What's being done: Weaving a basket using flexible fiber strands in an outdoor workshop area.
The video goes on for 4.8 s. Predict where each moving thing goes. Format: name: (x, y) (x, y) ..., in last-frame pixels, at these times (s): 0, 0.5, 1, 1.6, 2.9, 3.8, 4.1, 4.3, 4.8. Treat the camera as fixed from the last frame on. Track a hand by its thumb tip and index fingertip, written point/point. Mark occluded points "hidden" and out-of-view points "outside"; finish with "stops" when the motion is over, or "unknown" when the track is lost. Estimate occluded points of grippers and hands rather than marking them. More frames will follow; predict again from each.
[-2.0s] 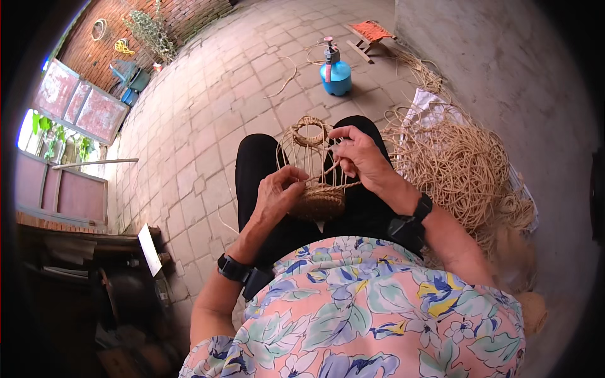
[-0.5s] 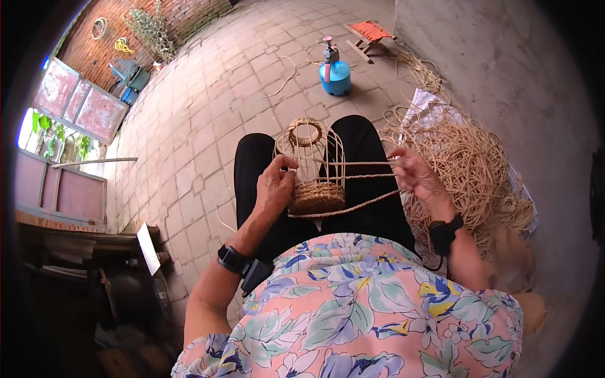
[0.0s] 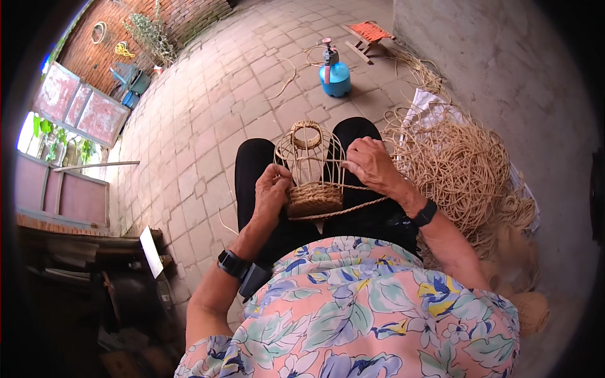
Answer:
twisted fiber weaving strand: (340, 163) (372, 148) (368, 185) (350, 177) (320, 161) (327, 132) (333, 157) (352, 175) (384, 146)
left hand: (289, 178)/(289, 176) (287, 181)/(288, 178) (281, 181)/(284, 173) (313, 180)/(315, 175) (310, 194)/(305, 184) (313, 198)/(309, 194) (306, 199)/(303, 195) (307, 204)/(304, 196) (316, 188)/(322, 180)
right hand: (347, 165)/(353, 159) (409, 137)/(412, 127) (398, 152)/(397, 154) (366, 163)/(353, 176) (322, 159)/(313, 145) (328, 148)/(329, 142) (342, 162)/(333, 153) (366, 182)/(363, 183) (433, 164)/(431, 162)

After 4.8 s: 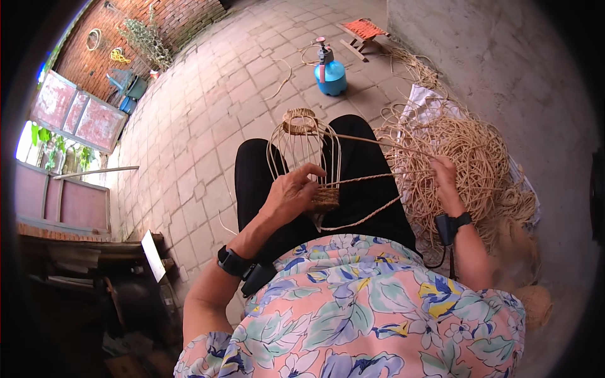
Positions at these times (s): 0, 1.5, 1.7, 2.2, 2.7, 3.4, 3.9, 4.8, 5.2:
twisted fiber weaving strand: (383, 144) (327, 110) (338, 154) (379, 180) (334, 181) (361, 150) (337, 143) (334, 153) (350, 142)
left hand: (314, 186)/(320, 179) (301, 178)/(304, 176) (302, 167)/(305, 162) (313, 183)/(316, 170) (304, 182)/(304, 167) (297, 180)/(293, 181) (313, 179)/(312, 176) (292, 176)/(291, 166) (309, 177)/(315, 169)
right hand: (432, 161)/(431, 159) (310, 151)/(310, 143) (347, 165)/(341, 158) (437, 164)/(448, 170) (336, 181)/(340, 177) (395, 134)/(393, 128) (340, 139)/(333, 141) (344, 164)/(335, 156) (353, 134)/(353, 136)

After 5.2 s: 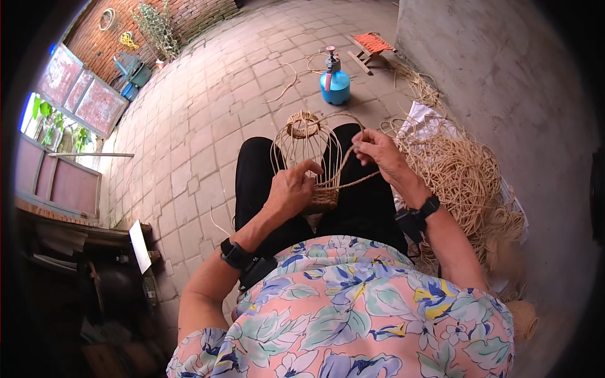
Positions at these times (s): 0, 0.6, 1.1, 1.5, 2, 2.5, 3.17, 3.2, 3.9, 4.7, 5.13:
twisted fiber weaving strand: (352, 149) (329, 165) (358, 167) (393, 148) (404, 148) (337, 175) (335, 122) (335, 122) (376, 161) (375, 189) (339, 177)
left hand: (309, 180)/(315, 173) (301, 185)/(302, 175) (321, 182)/(330, 174) (326, 187)/(323, 185) (309, 185)/(307, 182) (319, 182)/(317, 180) (314, 177)/(311, 174) (313, 177)/(310, 174) (316, 193)/(312, 186) (305, 194)/(300, 194) (299, 188)/(293, 177)
right hand: (356, 142)/(355, 144) (330, 152)/(327, 146) (372, 177)/(371, 177) (456, 170)/(454, 170) (477, 174)/(481, 177) (346, 184)/(342, 189) (319, 153)/(317, 150) (318, 152)/(316, 148) (442, 185)/(445, 171) (472, 170)/(477, 166) (352, 190)/(346, 190)

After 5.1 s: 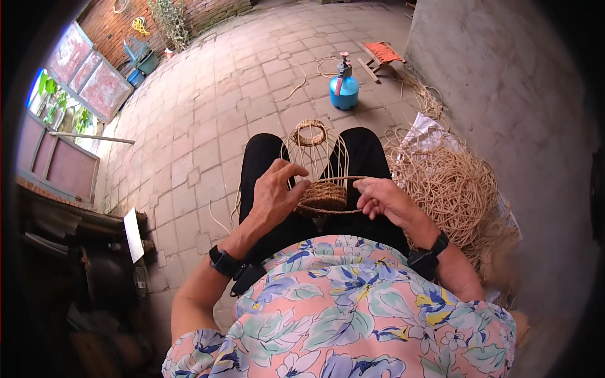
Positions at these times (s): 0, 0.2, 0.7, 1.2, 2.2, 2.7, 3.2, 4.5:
twisted fiber weaving strand: (348, 178) (349, 168) (338, 136) (361, 162) (367, 164) (377, 158) (380, 156) (348, 144)
left hand: (309, 186)/(303, 175) (319, 182)/(319, 179) (321, 181)/(318, 178) (329, 176)/(337, 172) (306, 173)/(308, 170) (320, 163)/(326, 160) (311, 150)/(315, 146) (334, 179)/(324, 179)
right hand: (360, 191)/(353, 191) (368, 165)/(357, 168) (328, 155)/(324, 155) (371, 173)/(369, 173) (392, 174)/(381, 160) (425, 171)/(428, 164) (425, 166)/(424, 170) (353, 137)/(350, 139)

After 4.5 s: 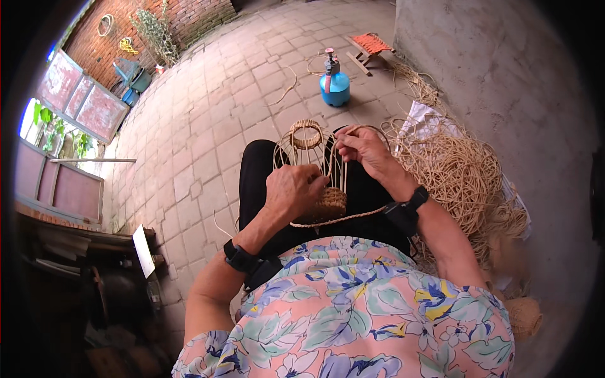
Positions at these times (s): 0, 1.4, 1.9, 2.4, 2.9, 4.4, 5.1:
twisted fiber weaving strand: (337, 144) (344, 153) (327, 115) (293, 132) (356, 153) (334, 167) (367, 187)
left hand: (325, 181)/(315, 181) (297, 185)/(298, 186) (316, 174)/(314, 175) (305, 185)/(303, 183) (311, 190)/(310, 194) (299, 187)/(296, 195) (301, 178)/(306, 167)
right hand: (342, 136)/(339, 137) (359, 163)/(356, 168) (333, 132)/(332, 133) (310, 150)/(308, 140) (364, 163)/(365, 165) (344, 169)/(354, 158) (416, 153)/(416, 153)

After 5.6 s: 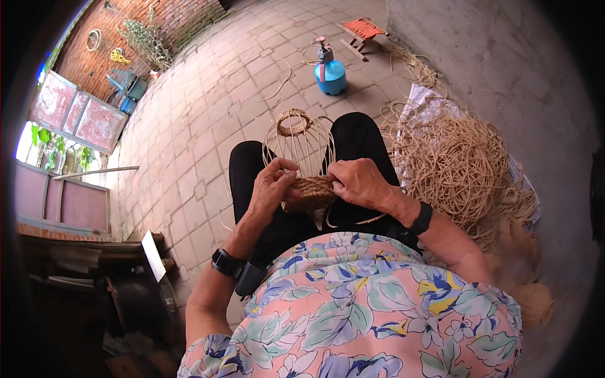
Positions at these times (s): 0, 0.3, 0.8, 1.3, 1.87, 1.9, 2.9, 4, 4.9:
twisted fiber weaving strand: (335, 180) (329, 177) (332, 168) (351, 155) (320, 124) (320, 124) (343, 148) (357, 143) (335, 159)
left hand: (293, 173)/(296, 170) (292, 175)/(293, 174) (297, 177)/(296, 179) (299, 186)/(293, 183) (308, 176)/(306, 176) (309, 177)/(306, 177) (307, 181)/(307, 186) (311, 182)/(310, 177) (297, 191)/(296, 193)
right hand: (338, 183)/(338, 177) (335, 177)/(335, 172) (337, 170)/(338, 165) (365, 168)/(365, 174) (315, 139)/(314, 140) (311, 142)/(311, 142) (348, 136)/(346, 140) (376, 150)/(378, 155) (351, 150)/(339, 162)

